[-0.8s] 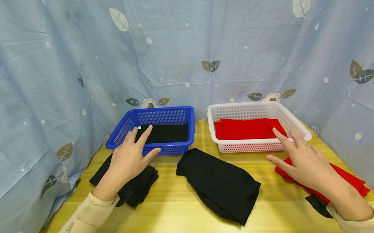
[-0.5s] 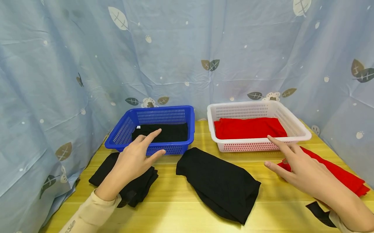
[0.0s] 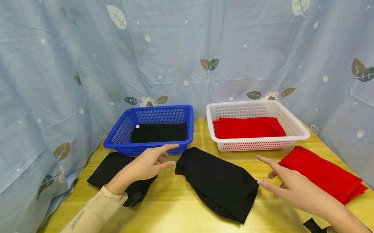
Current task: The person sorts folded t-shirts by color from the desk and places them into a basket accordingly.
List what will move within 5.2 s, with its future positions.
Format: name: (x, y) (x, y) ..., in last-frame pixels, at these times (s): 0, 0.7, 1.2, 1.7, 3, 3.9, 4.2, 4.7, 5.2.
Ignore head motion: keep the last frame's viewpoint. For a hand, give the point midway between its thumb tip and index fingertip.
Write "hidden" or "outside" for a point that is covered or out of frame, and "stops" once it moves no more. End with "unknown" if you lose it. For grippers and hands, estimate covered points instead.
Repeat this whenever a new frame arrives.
folded black t-shirt: (219, 183) (219, 183) (220, 182) (220, 180) (220, 180) (208, 165) (202, 161) (186, 142) (165, 127)
left hand: (176, 155) (188, 162) (190, 166) (190, 167) (197, 171) (183, 159) (176, 155) (162, 139) (143, 125)
right hand: (258, 170) (247, 184) (246, 180) (250, 169) (239, 172) (230, 157) (224, 152) (208, 136) (186, 122)

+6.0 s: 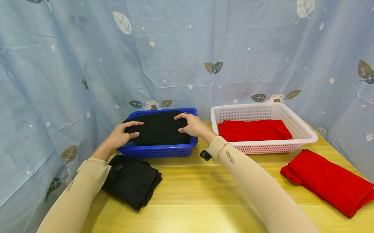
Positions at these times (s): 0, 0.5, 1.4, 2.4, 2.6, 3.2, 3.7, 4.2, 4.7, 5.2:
folded black t-shirt: (129, 181) (129, 181) (129, 181) (129, 181) (129, 181) (129, 181) (129, 181) (128, 181) (131, 182) (145, 184)
left hand: (139, 128) (144, 135) (143, 138) (133, 137) (131, 138) (119, 150) (110, 161) (112, 168) (114, 171) (126, 175)
right hand: (174, 125) (176, 130) (177, 133) (175, 134) (172, 135) (161, 154) (155, 173) (150, 179) (151, 184) (167, 183)

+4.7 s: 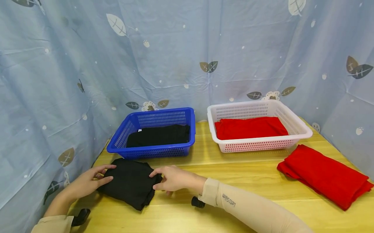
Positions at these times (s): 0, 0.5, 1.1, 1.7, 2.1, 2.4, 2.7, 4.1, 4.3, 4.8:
folded black t-shirt: (130, 183) (143, 184) (166, 183) (180, 184) (180, 185) (179, 186) (179, 187) (170, 156) (166, 149) (159, 132)
left hand: (113, 172) (125, 177) (144, 182) (157, 180) (161, 180) (162, 181) (164, 183) (152, 154) (149, 146) (142, 131)
right hand: (149, 184) (165, 182) (188, 178) (203, 176) (195, 179) (192, 180) (191, 181) (187, 153) (183, 147) (174, 132)

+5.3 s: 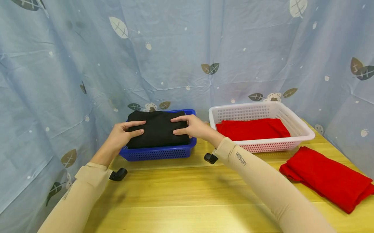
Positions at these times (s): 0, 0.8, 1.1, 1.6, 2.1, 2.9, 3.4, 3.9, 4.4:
left hand: (143, 126) (144, 135) (144, 136) (141, 136) (143, 135) (152, 134) (173, 138) (213, 157) (244, 172)
right hand: (170, 127) (166, 134) (167, 135) (170, 135) (169, 136) (175, 135) (194, 138) (226, 148) (259, 152)

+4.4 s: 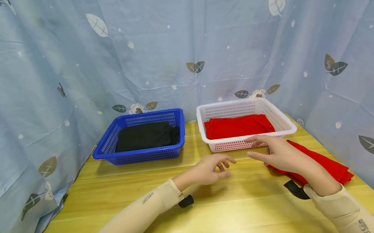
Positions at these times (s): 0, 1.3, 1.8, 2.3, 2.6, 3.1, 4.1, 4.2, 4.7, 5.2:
folded red t-shirt: (314, 164) (314, 164) (309, 170) (306, 172) (304, 174) (296, 178) (266, 184) stops
left hand: (232, 169) (257, 161) (264, 160) (266, 162) (268, 165) (268, 174) (237, 185) (235, 185) (238, 174) (245, 181)

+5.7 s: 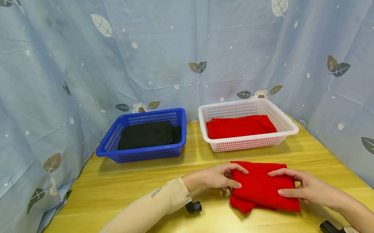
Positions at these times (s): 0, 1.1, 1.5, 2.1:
folded red t-shirt: (263, 187) (255, 138) (247, 122) hidden
left hand: (244, 182) (237, 137) (232, 122) unknown
right hand: (274, 183) (268, 134) (255, 117) unknown

